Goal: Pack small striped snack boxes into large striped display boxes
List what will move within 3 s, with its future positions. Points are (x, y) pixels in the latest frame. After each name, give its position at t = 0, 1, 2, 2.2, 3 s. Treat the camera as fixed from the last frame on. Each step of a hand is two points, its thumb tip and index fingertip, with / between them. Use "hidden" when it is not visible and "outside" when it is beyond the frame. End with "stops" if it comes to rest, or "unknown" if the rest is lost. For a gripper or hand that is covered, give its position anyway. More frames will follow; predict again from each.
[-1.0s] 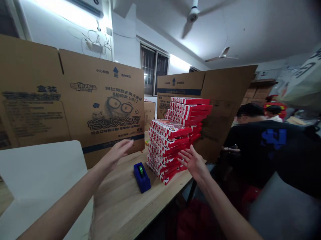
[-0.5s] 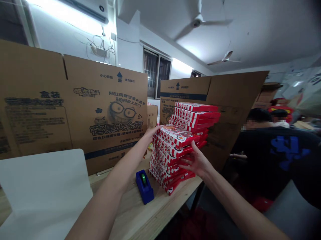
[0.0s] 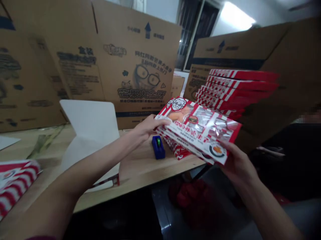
bunch of small striped snack boxes: (197, 130) (157, 164) (157, 159) (152, 142) (90, 176)
large striped display box: (90, 150) (90, 150) (90, 150) (90, 150) (100, 164)
left hand: (166, 130)/(162, 125) (147, 177)/(138, 154) (141, 197)/(128, 170) (108, 198)/(92, 181) (81, 183)/(69, 170)
right hand: (216, 139)/(212, 138) (169, 182)/(165, 162) (167, 165)/(164, 140) (157, 155)/(161, 125) (106, 182)/(100, 159)

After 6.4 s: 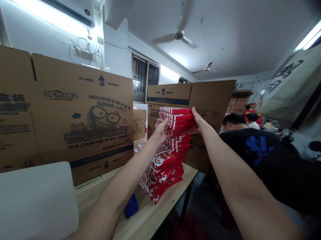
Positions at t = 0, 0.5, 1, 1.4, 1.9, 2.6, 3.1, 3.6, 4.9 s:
bunch of small striped snack boxes: (178, 119) (177, 114) (146, 221) outside (129, 231) (121, 237) (123, 237) (135, 214) outside
large striped display box: (35, 207) (35, 207) (35, 207) (35, 207) (35, 207) (35, 207) (35, 207) hidden outside
left hand: (168, 117)/(169, 123) (151, 113)/(161, 119) (82, 234)/(103, 238) outside unknown

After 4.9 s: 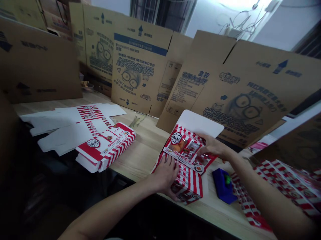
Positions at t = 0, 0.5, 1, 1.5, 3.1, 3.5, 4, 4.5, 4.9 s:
bunch of small striped snack boxes: (188, 149) (187, 146) (184, 146) (184, 149) (184, 155) (184, 155) hidden hidden hidden
large striped display box: (186, 167) (186, 165) (184, 164) (183, 160) (183, 164) (183, 164) (181, 169) stops
left hand: (177, 200)/(178, 163) (177, 199)/(178, 165) (175, 198)/(178, 165) (168, 141)/(168, 142) (178, 146)/(176, 143) (173, 148)/(169, 137) (171, 156)/(171, 146) (172, 185)/(177, 165) (169, 181)/(174, 167)
right hand: (198, 152)/(190, 137) (196, 152)/(191, 133) (192, 159)/(189, 136) (178, 147)/(173, 133) (197, 160)/(197, 152) (199, 160)/(200, 154) (199, 163)/(196, 156) (186, 197)/(186, 169) (185, 190)/(186, 171)

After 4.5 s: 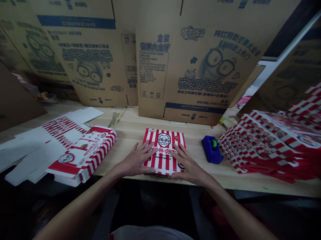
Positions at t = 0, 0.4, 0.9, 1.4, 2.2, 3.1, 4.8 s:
large striped display box: (164, 153) (163, 152) (165, 151) (164, 152) (164, 151) (163, 150) (161, 145)
left hand: (154, 171)/(158, 150) (153, 168)/(157, 153) (156, 164)/(158, 151) (154, 171)/(162, 156) (164, 169)/(169, 157) (158, 166)/(166, 160) (155, 156)/(160, 151)
right hand: (171, 177)/(169, 151) (171, 170)/(168, 153) (179, 162)/(171, 154) (179, 174)/(173, 158) (183, 170)/(180, 158) (181, 171)/(180, 161) (218, 148)/(217, 150)

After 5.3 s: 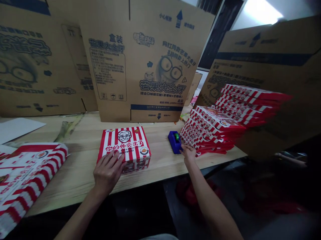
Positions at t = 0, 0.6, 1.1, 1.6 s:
right hand: (182, 144)/(182, 147) (170, 149)/(172, 153) (125, 161)/(127, 158) (133, 159)/(127, 148)

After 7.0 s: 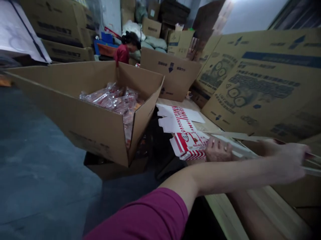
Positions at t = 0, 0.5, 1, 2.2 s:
large striped display box blank: (256, 147) outside hidden outside
right hand: (209, 146)/(207, 142) outside unknown

